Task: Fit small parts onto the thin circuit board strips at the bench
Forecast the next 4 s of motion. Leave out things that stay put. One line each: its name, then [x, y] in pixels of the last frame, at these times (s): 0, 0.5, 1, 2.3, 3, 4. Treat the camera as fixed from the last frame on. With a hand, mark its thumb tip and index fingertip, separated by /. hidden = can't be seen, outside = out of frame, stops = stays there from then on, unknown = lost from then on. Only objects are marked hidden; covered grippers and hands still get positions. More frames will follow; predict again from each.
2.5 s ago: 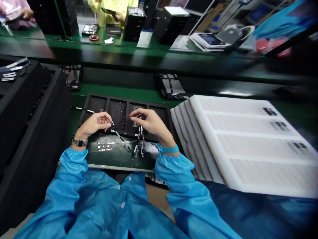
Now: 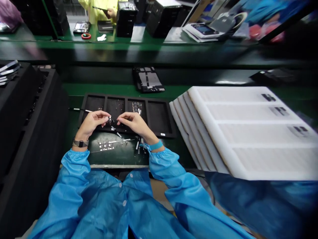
thin circuit board strip with flex cable: [111, 122] [116, 127] [116, 127] [115, 120] [116, 120] [116, 78]
left hand: [111, 120]/[110, 117] [116, 124]/[116, 122] [117, 123]/[115, 120] [117, 118]/[112, 114] [119, 118]/[113, 115] [117, 84]/[119, 82]
right hand: [117, 119]/[117, 121] [119, 124]/[119, 125] [120, 126]/[119, 127] [118, 121]/[118, 123] [117, 121]/[117, 122] [142, 100]/[139, 104]

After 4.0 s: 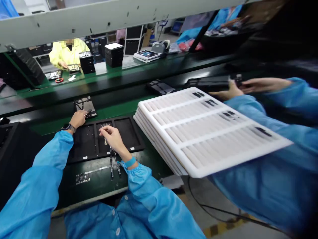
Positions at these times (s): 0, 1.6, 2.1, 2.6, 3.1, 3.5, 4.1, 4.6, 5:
thin circuit board strip with flex cable: [84, 111] [26, 139] stops
thin circuit board strip with flex cable: [82, 176] [82, 176] [82, 176] [81, 178] [79, 179] [78, 179] [60, 173] [82, 151] [86, 152]
small black plastic parts: [263, 132] [224, 113] [174, 125] [129, 136] [88, 146] [90, 143] hidden hidden hidden
left hand: [85, 116]/[88, 113] [72, 179]/[75, 170] [77, 181]/[79, 172] [78, 182]/[81, 175] [81, 181]/[78, 182] [80, 181]/[78, 186] [66, 172]/[65, 172] [83, 151]/[86, 145] [87, 151]/[89, 148]
right hand: [99, 128]/[100, 131] [227, 116]/[219, 113] unknown

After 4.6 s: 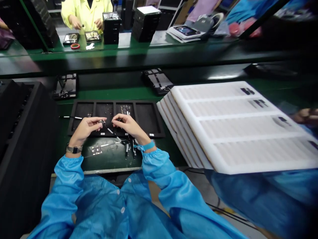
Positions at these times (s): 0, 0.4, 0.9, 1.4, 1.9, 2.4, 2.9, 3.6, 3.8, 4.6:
thin circuit board strip with flex cable: [104, 125] [107, 127] [107, 130] [107, 130] [104, 129] [95, 124] [77, 114] [78, 113] [93, 119] [103, 125]
left hand: [104, 126]/[106, 121] [108, 126]/[108, 124] [109, 128]/[110, 126] [110, 130]/[109, 128] [106, 127]/[105, 125] [97, 123]/[97, 119] [80, 115]/[78, 111] [83, 115]/[82, 112] [97, 120]/[95, 116] [104, 124]/[101, 121]
right hand: [111, 121]/[112, 123] [110, 125]/[110, 127] [109, 130]/[110, 131] [108, 132]/[110, 131] [105, 125]/[109, 127] [110, 114]/[112, 116] [108, 114]/[107, 114] [108, 121]/[109, 122] [107, 124]/[109, 126] [106, 128]/[107, 130]

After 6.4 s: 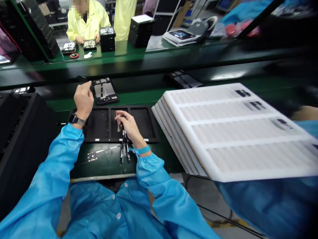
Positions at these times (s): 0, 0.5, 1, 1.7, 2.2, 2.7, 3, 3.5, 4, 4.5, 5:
thin circuit board strip with flex cable: [91, 84] [101, 98] [67, 101] stops
thin circuit board strip with flex cable: [92, 155] [92, 155] [92, 155] [93, 157] [93, 156] [86, 155] [86, 142] [102, 132] [102, 135] stops
left hand: [91, 92]/[94, 85] [100, 101]/[104, 99] [90, 161]/[92, 154] [92, 159]/[91, 159] [92, 158]/[90, 161] [88, 156]/[88, 157] [85, 144]/[85, 137] [101, 132]/[103, 129] [102, 134]/[104, 131] [102, 135]/[105, 134] [101, 134]/[103, 131]
right hand: [118, 116]/[116, 112] [116, 115]/[117, 114] [109, 121]/[110, 122] [107, 127]/[108, 125] [104, 128]/[106, 127] [104, 128]/[106, 129] [102, 132]/[105, 132] [102, 132]/[104, 134] [102, 134]/[105, 135] [103, 137]/[104, 137] [100, 134]/[105, 134]

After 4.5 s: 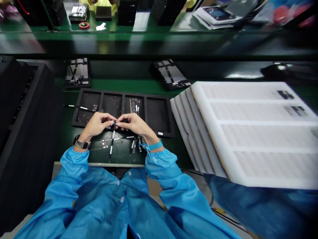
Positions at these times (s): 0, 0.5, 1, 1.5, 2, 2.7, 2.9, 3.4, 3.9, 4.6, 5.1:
thin circuit board strip with flex cable: [115, 125] [113, 123] [105, 117] [88, 107] [85, 108] [93, 111] [102, 114] [108, 118] [108, 119] [109, 69] [132, 74]
left hand: [115, 123]/[117, 122] [114, 121]/[115, 118] [108, 116]/[107, 113] [92, 107]/[92, 103] [90, 107]/[88, 100] [97, 109]/[93, 106] [105, 113]/[101, 110] [111, 116]/[106, 113] [111, 117]/[106, 114] [111, 75]/[112, 68] [126, 81]/[130, 77]
right hand: [115, 125]/[116, 125] [113, 121]/[117, 122] [116, 110]/[125, 114] [115, 98]/[116, 98] [115, 97]/[114, 98] [116, 111]/[116, 114] [111, 117]/[112, 120] [111, 119]/[112, 122] [110, 118]/[112, 120] [134, 101]/[133, 98] [140, 96]/[141, 98]

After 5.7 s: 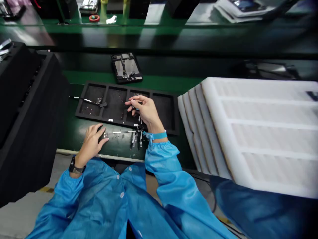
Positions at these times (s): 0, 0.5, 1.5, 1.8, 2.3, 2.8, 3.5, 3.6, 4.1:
thin circuit board strip with flex cable: [105, 135] [103, 134] [103, 134] [105, 135] [104, 136] [95, 118] [118, 112] stops
left hand: [106, 138]/[108, 131] [105, 137]/[106, 132] [107, 136]/[107, 135] [108, 136]/[107, 137] [108, 135]/[105, 138] [98, 120]/[98, 115] [120, 109]/[119, 109] [120, 110]/[119, 109] [120, 112]/[117, 110]
right hand: [129, 99]/[130, 101] [126, 100]/[127, 103] [124, 104]/[124, 106] [123, 105]/[123, 107] [121, 105]/[121, 108] [120, 107]/[121, 110] [119, 111]/[120, 115] [119, 111]/[119, 115] [117, 113]/[118, 116]

